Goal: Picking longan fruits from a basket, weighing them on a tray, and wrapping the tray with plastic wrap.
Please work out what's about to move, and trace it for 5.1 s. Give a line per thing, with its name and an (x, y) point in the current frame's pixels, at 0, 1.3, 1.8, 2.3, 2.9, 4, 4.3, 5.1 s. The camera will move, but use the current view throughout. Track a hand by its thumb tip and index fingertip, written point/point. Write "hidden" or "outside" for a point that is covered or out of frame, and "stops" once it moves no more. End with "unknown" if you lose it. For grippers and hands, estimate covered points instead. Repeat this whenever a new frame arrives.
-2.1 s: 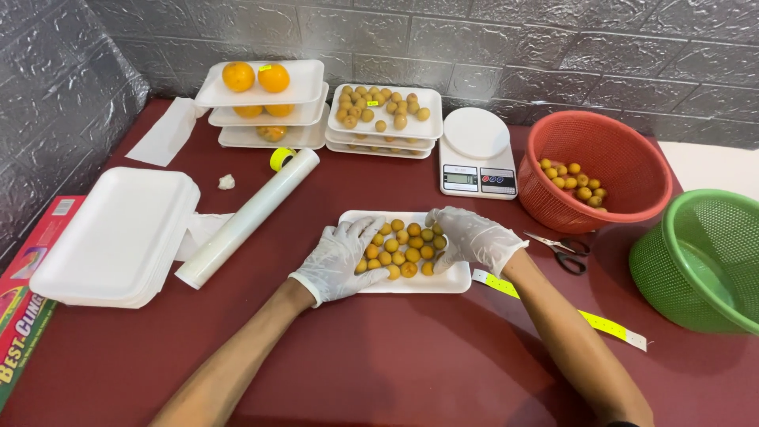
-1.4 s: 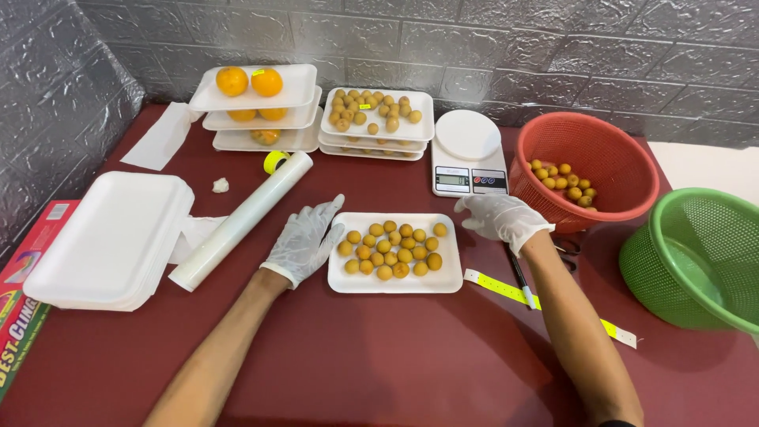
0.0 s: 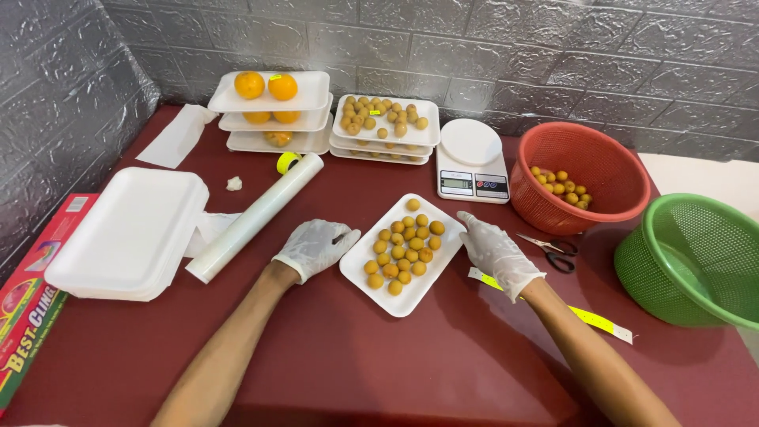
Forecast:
white foam tray of loose longans: (403, 254) (487, 263) (486, 265) (486, 265) (486, 265) (499, 264) stops
roll of plastic wrap: (255, 218) (255, 218) (255, 218) (255, 218) (258, 217) (347, 244) (361, 254) (360, 257)
strip of neon yellow labels: (554, 305) (554, 305) (554, 305) (575, 311) (611, 302) (595, 312) stops
left hand: (358, 232)/(346, 251) (366, 249)/(354, 263) (362, 250)/(341, 254) (363, 249)/(341, 257) (305, 202)/(292, 184) (361, 224)/(354, 230) (371, 230)/(373, 235) (373, 231)/(375, 234)
right hand: (462, 236)/(462, 210) (526, 249)/(531, 211) (564, 316)/(569, 293) (620, 337)/(612, 326) (633, 336)/(637, 326) (458, 321)/(460, 301) (456, 330)/(467, 301) (559, 220)/(568, 200)

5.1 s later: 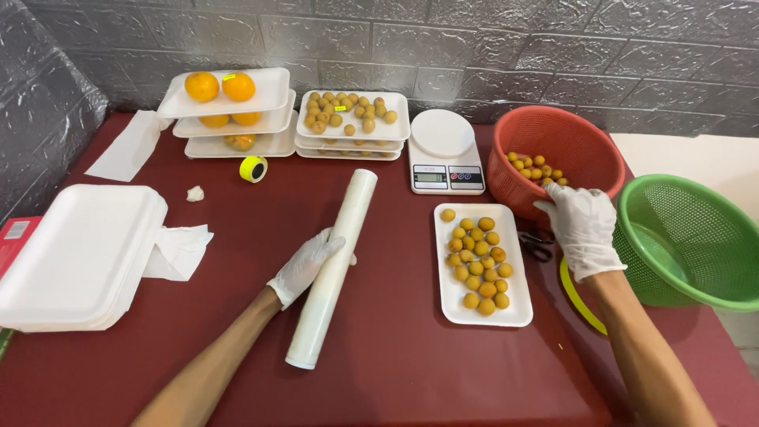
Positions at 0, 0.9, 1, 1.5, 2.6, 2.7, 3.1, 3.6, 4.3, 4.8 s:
white foam tray of loose longans: (480, 263) (478, 264) (480, 264) (503, 251) stops
roll of plastic wrap: (333, 266) (336, 267) (335, 266) (345, 281) (363, 287) stops
red plastic basket of longans: (556, 161) (568, 140) stops
left hand: (345, 236)/(350, 238) (347, 240)/(345, 241) (340, 230)/(344, 239) (358, 248)/(350, 238) (368, 259)/(370, 236) (373, 264)/(373, 238) (377, 264)/(381, 237) (377, 269)/(379, 233) (374, 269)/(382, 239) (374, 274)/(377, 241)
right hand: (538, 209)/(545, 188) (437, 318)/(430, 275) (428, 319)/(425, 281) (436, 295)/(437, 253) (372, 193)/(363, 181) (368, 194)/(367, 182) (378, 198)/(365, 176) (380, 198)/(368, 177) (383, 192)/(366, 175) (369, 190)/(369, 184)

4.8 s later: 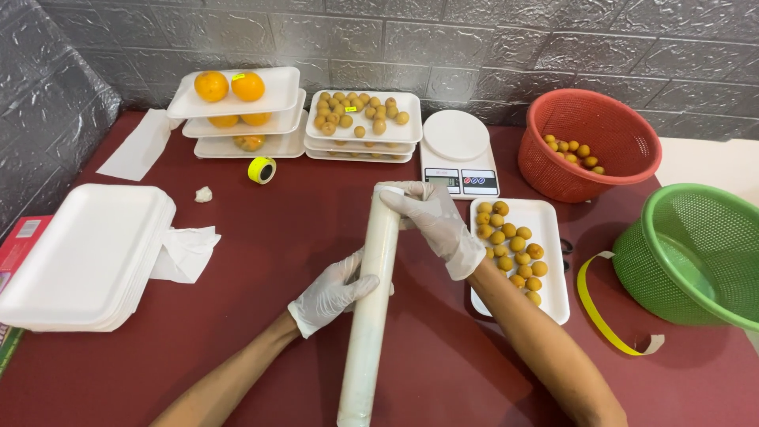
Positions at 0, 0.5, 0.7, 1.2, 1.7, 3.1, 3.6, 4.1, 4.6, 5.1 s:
roll of plastic wrap: (371, 301) (369, 300) (368, 301) (368, 300) (334, 231) (313, 206) (323, 210) (358, 212) (392, 251) (393, 251)
left hand: (381, 280)/(384, 245) (380, 274)/(390, 252) (381, 276)/(391, 249) (376, 276)/(389, 254) (321, 227)/(321, 202) (315, 225)/(279, 202) (323, 233)/(290, 205) (359, 247)/(384, 243) (374, 299)/(399, 257) (370, 302)/(397, 256)
right hand: (377, 194)/(377, 188) (383, 197)/(372, 183) (386, 195)/(373, 185) (387, 195)/(371, 184) (389, 193)/(366, 200) (411, 173)/(408, 170) (421, 153)/(411, 156) (451, 139)/(444, 132) (449, 145)/(423, 125) (465, 137)/(422, 122)

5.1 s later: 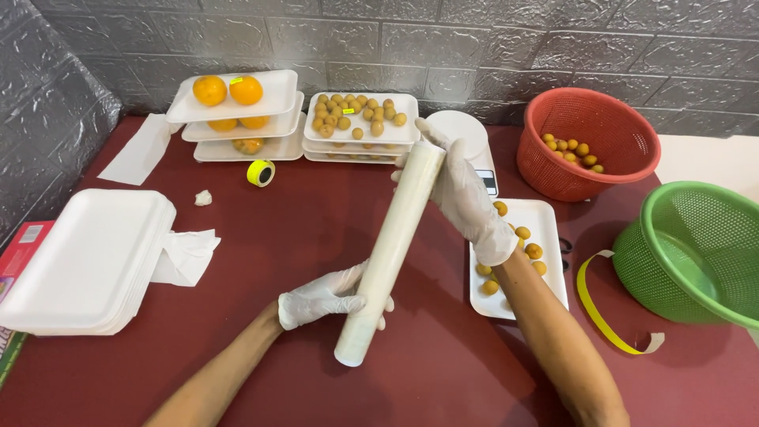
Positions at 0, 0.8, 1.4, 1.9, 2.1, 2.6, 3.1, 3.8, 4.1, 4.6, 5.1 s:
roll of plastic wrap: (390, 253) (379, 238) (377, 238) (375, 238) (374, 237) (368, 231) (371, 231) (364, 223) (362, 223) (357, 219) (355, 216)
left hand: (368, 304)/(395, 258) (363, 291)/(383, 246) (360, 288)/(383, 248) (358, 286)/(381, 247) (353, 286)/(380, 250) (353, 279)/(376, 241) (354, 281)/(374, 236) (354, 269)/(370, 230) (351, 271)/(371, 234) (350, 265)/(368, 231) (350, 261)/(366, 227)
right hand: (460, 138)/(418, 123) (412, 169)/(381, 158) (393, 188)/(376, 158) (385, 188)/(373, 166) (390, 189)/(374, 168) (372, 204)/(363, 176) (372, 200)/(362, 188) (360, 211)/(353, 194) (367, 212)/(352, 190) (354, 225)/(345, 201) (346, 236)/(342, 205)

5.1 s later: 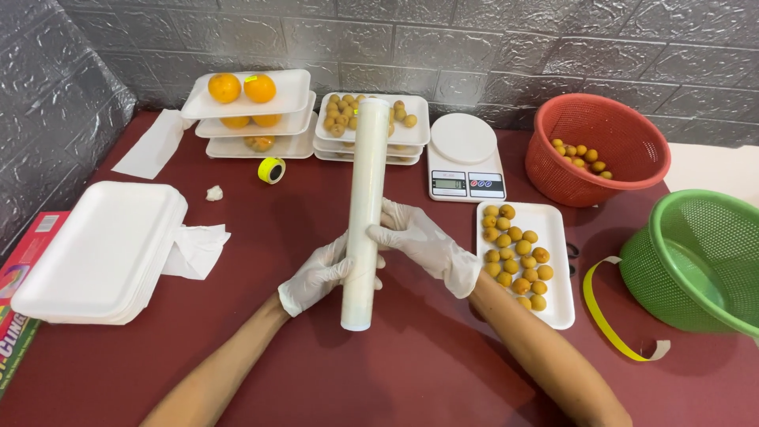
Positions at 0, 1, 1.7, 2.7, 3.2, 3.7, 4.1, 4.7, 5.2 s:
roll of plastic wrap: (365, 215) (356, 210) (348, 205) (333, 194) (333, 196) (334, 196) (381, 227) stops
left hand: (360, 259)/(375, 226) (354, 247)/(369, 216) (349, 243)/(360, 213) (336, 233)/(345, 206) (335, 230)/(350, 210) (335, 232)/(349, 210) (361, 278)/(378, 230) (364, 277)/(372, 223) (364, 278)/(369, 224)
right hand: (357, 234)/(352, 203) (350, 251)/(357, 189) (348, 255)/(348, 194) (335, 273)/(334, 210) (338, 291)/(336, 206) (347, 297)/(344, 214) (437, 150)/(428, 145) (442, 150)/(444, 152) (445, 155)/(443, 169)

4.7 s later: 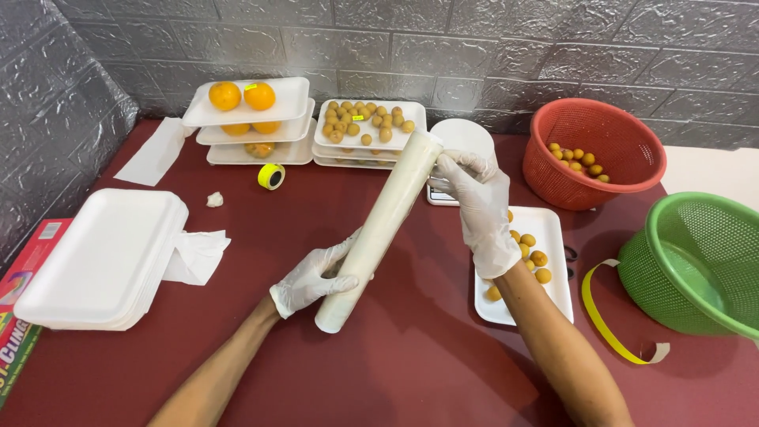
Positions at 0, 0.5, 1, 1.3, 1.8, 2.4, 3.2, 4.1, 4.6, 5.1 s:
roll of plastic wrap: (378, 231) (380, 232) (379, 228) (374, 223) (367, 217) (362, 221) (362, 209) (352, 200) (355, 198) (347, 198)
left hand: (361, 282)/(369, 229) (362, 283)/(367, 230) (352, 277)/(365, 228) (345, 267)/(360, 224) (342, 258)/(355, 219) (336, 266)/(356, 229) (346, 250)/(350, 211) (341, 233)/(339, 205) (349, 240)/(340, 205) (340, 238)/(338, 202)
right hand: (437, 156)/(440, 158) (440, 161)/(439, 175) (448, 160)/(442, 165) (447, 158)/(443, 163) (421, 171)/(412, 168) (425, 174)/(425, 178) (386, 200)/(384, 204) (371, 212)/(361, 218) (360, 226)/(358, 231) (367, 222)/(365, 230)

